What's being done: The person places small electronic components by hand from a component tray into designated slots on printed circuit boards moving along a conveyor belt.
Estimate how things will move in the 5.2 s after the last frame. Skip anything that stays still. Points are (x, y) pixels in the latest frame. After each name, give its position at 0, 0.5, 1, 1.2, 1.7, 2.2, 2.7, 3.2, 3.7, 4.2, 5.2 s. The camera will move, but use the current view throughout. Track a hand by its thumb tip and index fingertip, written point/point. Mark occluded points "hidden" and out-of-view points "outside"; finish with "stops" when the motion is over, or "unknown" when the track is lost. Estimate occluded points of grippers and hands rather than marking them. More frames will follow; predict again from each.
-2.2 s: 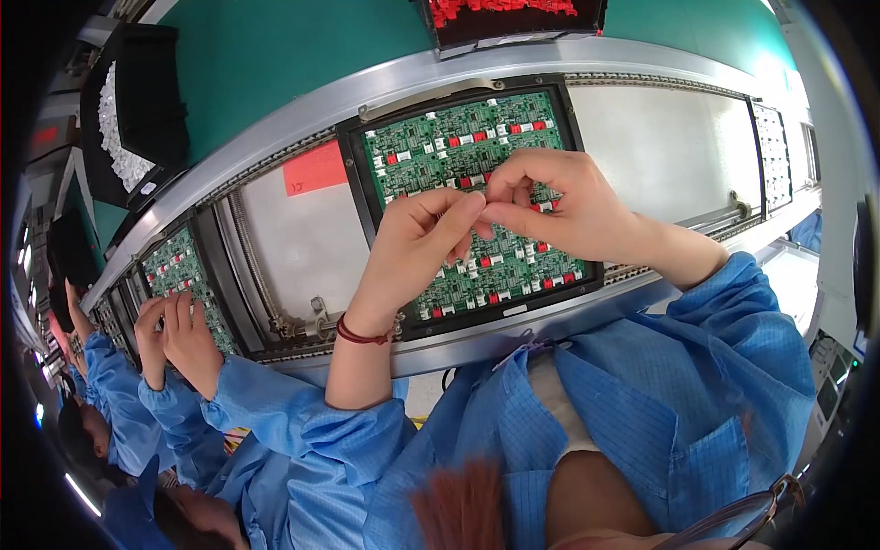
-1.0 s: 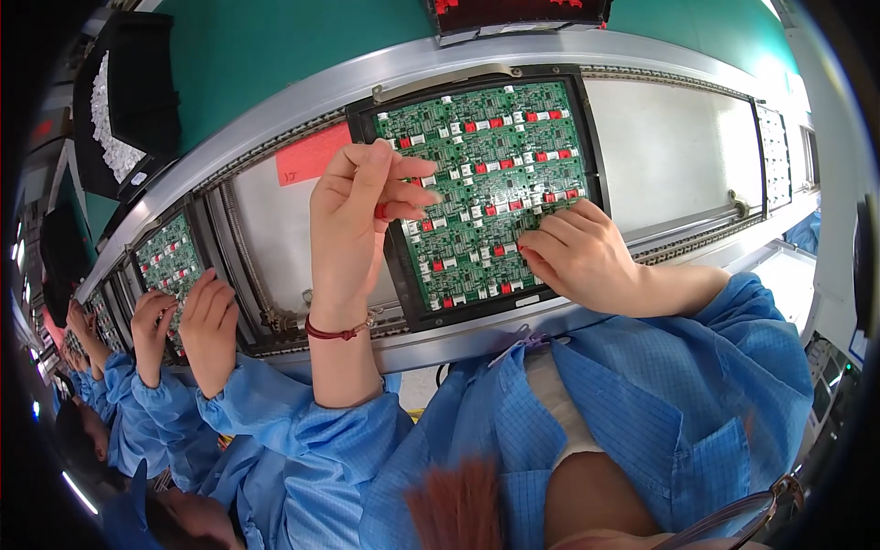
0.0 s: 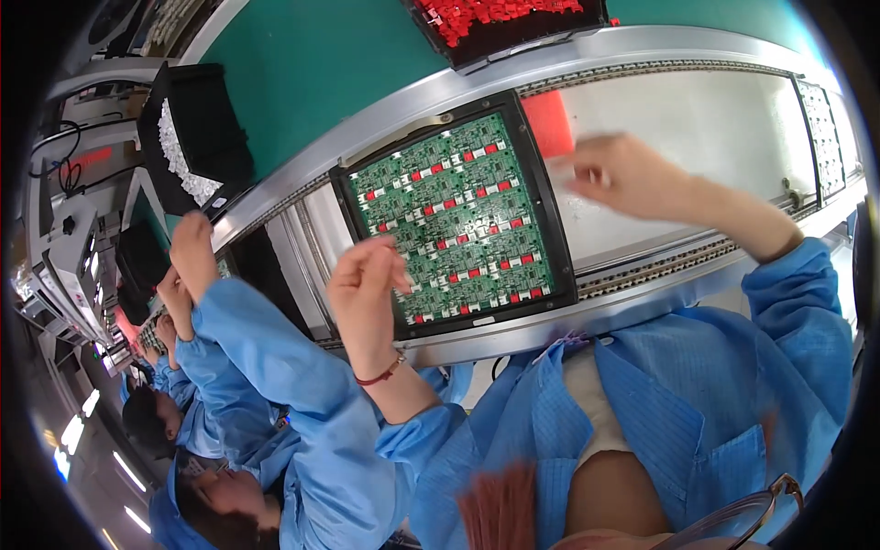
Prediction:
black carrier tray with green circuit boards: (454, 220) (454, 220) (454, 220) (454, 220) (450, 240) stops
small red connector: (404, 276) (474, 313) (488, 317) (489, 320) (480, 328) (480, 328) (480, 328) (480, 328) (480, 328) (480, 328) hidden
small red connector: hidden hidden hidden hidden hidden hidden (393, 184) (401, 185) (406, 188) (420, 188) hidden
left hand: (381, 253)/(383, 235) (468, 320)/(463, 312) (482, 326)/(479, 323) (483, 328)/(478, 326) (358, 275)/(360, 297) (348, 254)/(351, 267) (343, 216)/(352, 208) (338, 212)/(348, 194) (335, 206)/(347, 194) (341, 208)/(350, 193) (419, 235)/(413, 206)
right hand: (568, 188)/(559, 173) (462, 17)/outside (474, 18)/(474, 14) (473, 7)/(483, 6) (438, 13)/(443, 2) (407, 171)/(400, 165) (397, 188)/(394, 180) (406, 193)/(397, 184) (409, 192)/(403, 185) (420, 191)/(413, 180) (369, 63)/(360, 53)

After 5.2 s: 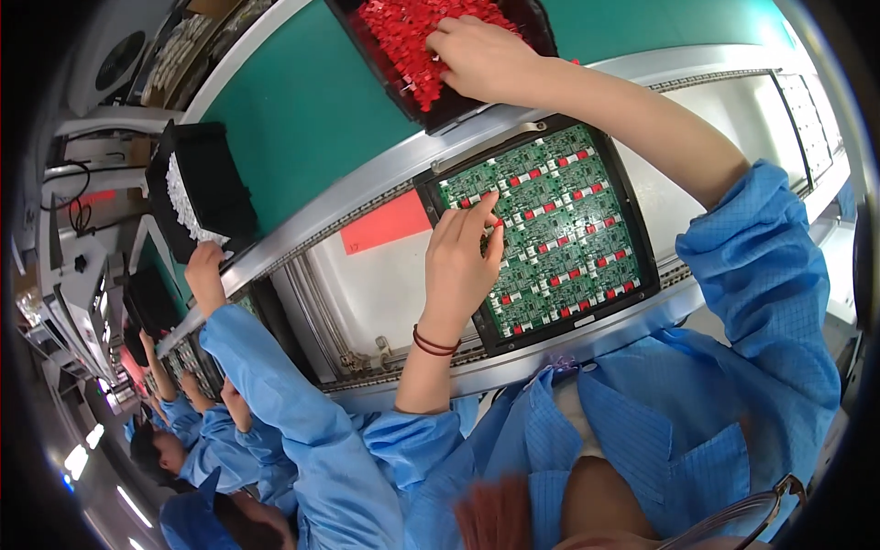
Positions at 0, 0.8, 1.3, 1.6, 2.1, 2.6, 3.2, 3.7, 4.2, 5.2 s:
small red connector: hidden hidden hidden hidden hidden hidden (433, 225) (492, 218) (515, 235) (518, 245)
left hand: (494, 233)/(495, 200) (455, 223)/(441, 198) (431, 225)/(422, 210) (427, 227)/(422, 215) (418, 227)/(413, 222) (417, 231)/(413, 226) (421, 232)/(426, 213) (407, 226)/(417, 216) (404, 227)/(415, 217) (422, 243)/(424, 224)
right hand: (446, 61)/(435, 51) (489, 180)/(492, 174) (494, 194)/(490, 187) (490, 177)/(483, 166) (421, 77)/(423, 62) (424, 73)/(418, 67) (429, 236)/(425, 225) (500, 220)/(497, 210) (524, 246)/(517, 237) (526, 252)/(520, 245)

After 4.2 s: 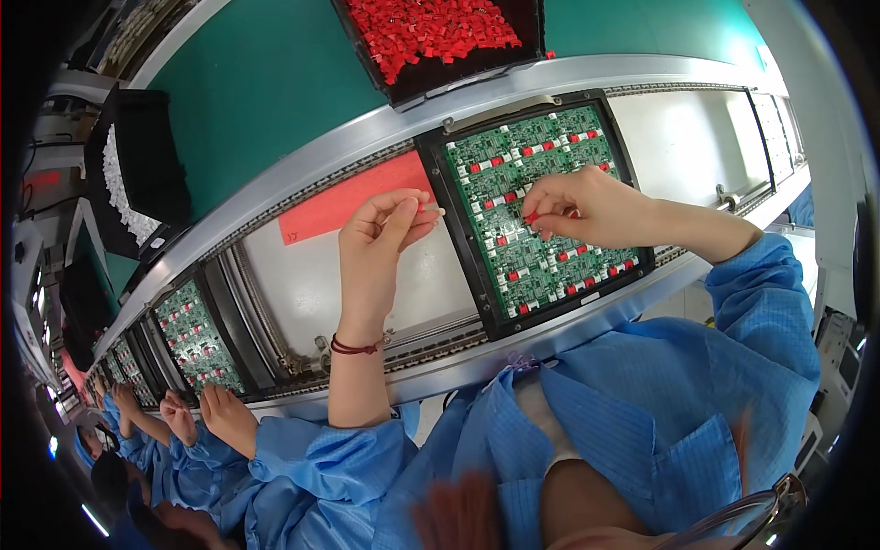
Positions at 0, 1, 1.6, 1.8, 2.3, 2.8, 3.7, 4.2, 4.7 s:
small red connector: hidden (424, 209) (538, 264) (538, 262) hidden hidden hidden hidden hidden
left hand: (408, 202)/(419, 192) (426, 222)/(427, 202) (532, 271)/(530, 264) (535, 269)/(531, 267) (507, 246)/(510, 228) (406, 202)/(407, 195) (410, 205)/(409, 197) (412, 207)/(411, 200) (422, 213)/(421, 207)
right hand: (540, 229)/(531, 220) (535, 237)/(530, 229) (432, 54)/(428, 48) (418, 37)/(416, 34) (419, 34)/(415, 33) (432, 26)/(422, 25) (580, 282)/(571, 275) (579, 287)/(564, 265) (593, 281)/(582, 271)

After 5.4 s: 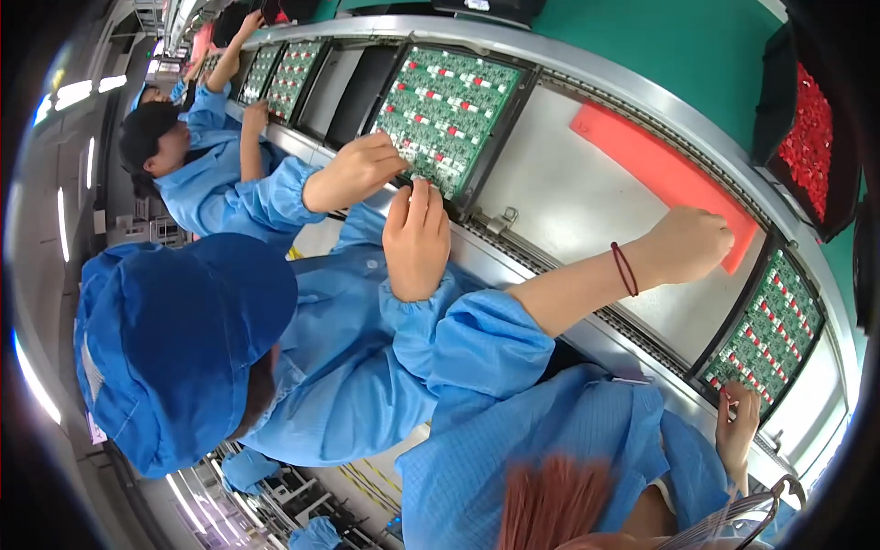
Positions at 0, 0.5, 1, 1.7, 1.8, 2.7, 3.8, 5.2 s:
black carrier tray with green circuit boards: (443, 120) (443, 120) (443, 120) (443, 120) (443, 120) (443, 120) (443, 120) (474, 145)
left hand: (720, 251)/(710, 250) (718, 249)/(720, 243) (710, 244)/(710, 238) (584, 355)/(603, 348) (583, 374)/(603, 371) (567, 407)/(606, 413) (561, 241)/(556, 201) (546, 243)/(530, 206)
right hand: (726, 400)/(732, 389) (719, 406)/(728, 395) (718, 409)/(727, 395) (818, 235)/(818, 225) (827, 212)/(826, 208) (778, 126)/(784, 121) (777, 131)/(778, 127) (778, 291)/(779, 278)

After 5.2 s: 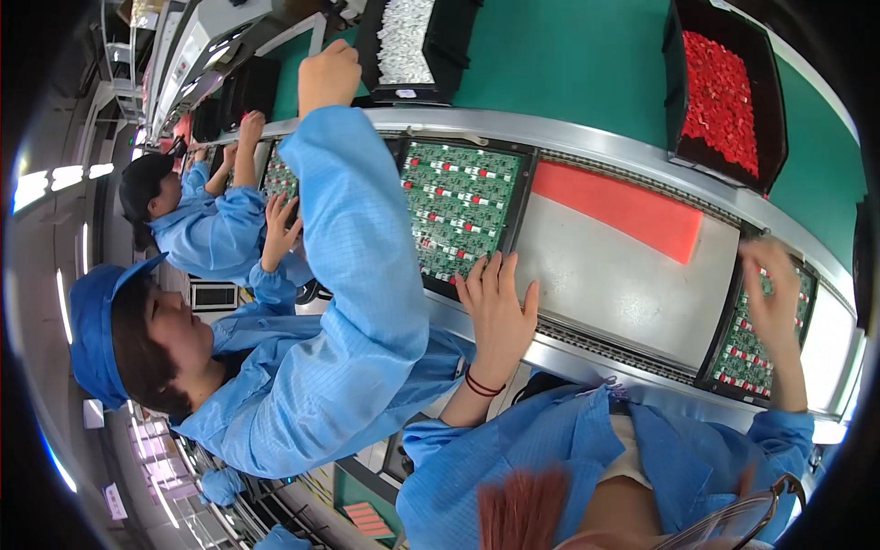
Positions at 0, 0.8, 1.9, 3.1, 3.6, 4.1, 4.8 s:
black carrier tray with green circuit boards: (457, 213) (546, 237) (549, 246) stops
small red connector: hidden (675, 335) (670, 324) hidden hidden (616, 209) (615, 207)
small white connector: hidden hidden hidden (350, 53) (474, 127) (481, 137) (503, 156)
left hand: (533, 287)/(512, 257) (609, 318)/(615, 307) (375, 60)/(382, 46) (340, 61)/(350, 51) (457, 128)/(473, 117) (472, 138)/(480, 130) (502, 161)/(502, 156)
right hand: (748, 263)/(745, 251) (670, 342)/(678, 334) (668, 331)/(673, 318) (656, 327)/(661, 316) (628, 242)/(628, 231) (619, 217)/(614, 190) (619, 214)/(621, 198)

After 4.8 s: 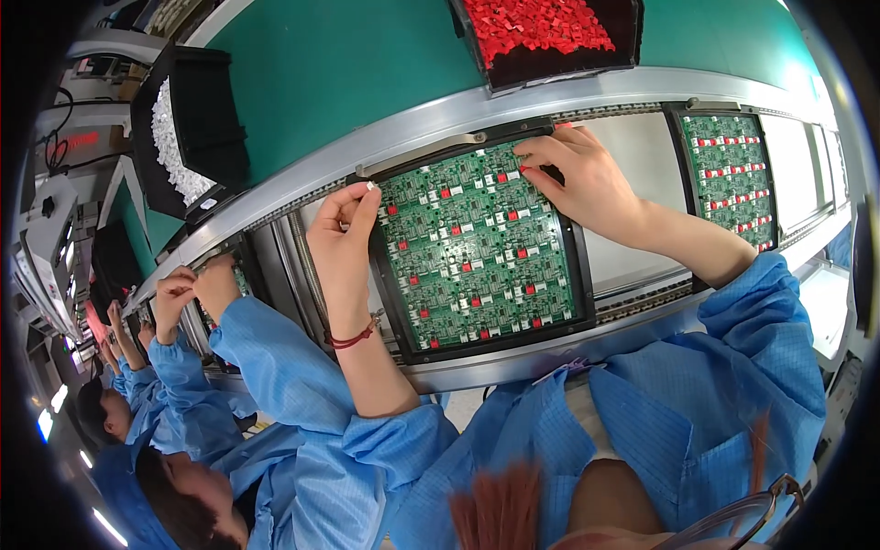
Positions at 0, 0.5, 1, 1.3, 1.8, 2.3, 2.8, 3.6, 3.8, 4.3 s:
small white connector: (371, 186) (398, 205) (407, 206) (407, 204) hidden hidden hidden hidden hidden hidden
left hand: (374, 193)/(371, 186) (394, 214)/(388, 206) (400, 212)/(396, 208) (400, 211)/(396, 210) (384, 218)/(380, 205) (355, 211)/(370, 201) (363, 210)/(373, 197) (388, 223)/(396, 210) (390, 223)/(398, 208) (414, 247)/(415, 217)
right hand: (531, 171)/(525, 155) (541, 185)/(523, 169) (521, 43)/(508, 28) (511, 20)/(503, 4) (506, 25)/(503, 25) (483, 18)/(489, 14) (555, 218)/(541, 206) (564, 217)/(552, 207) (562, 218)/(549, 202) (548, 220)/(546, 207)

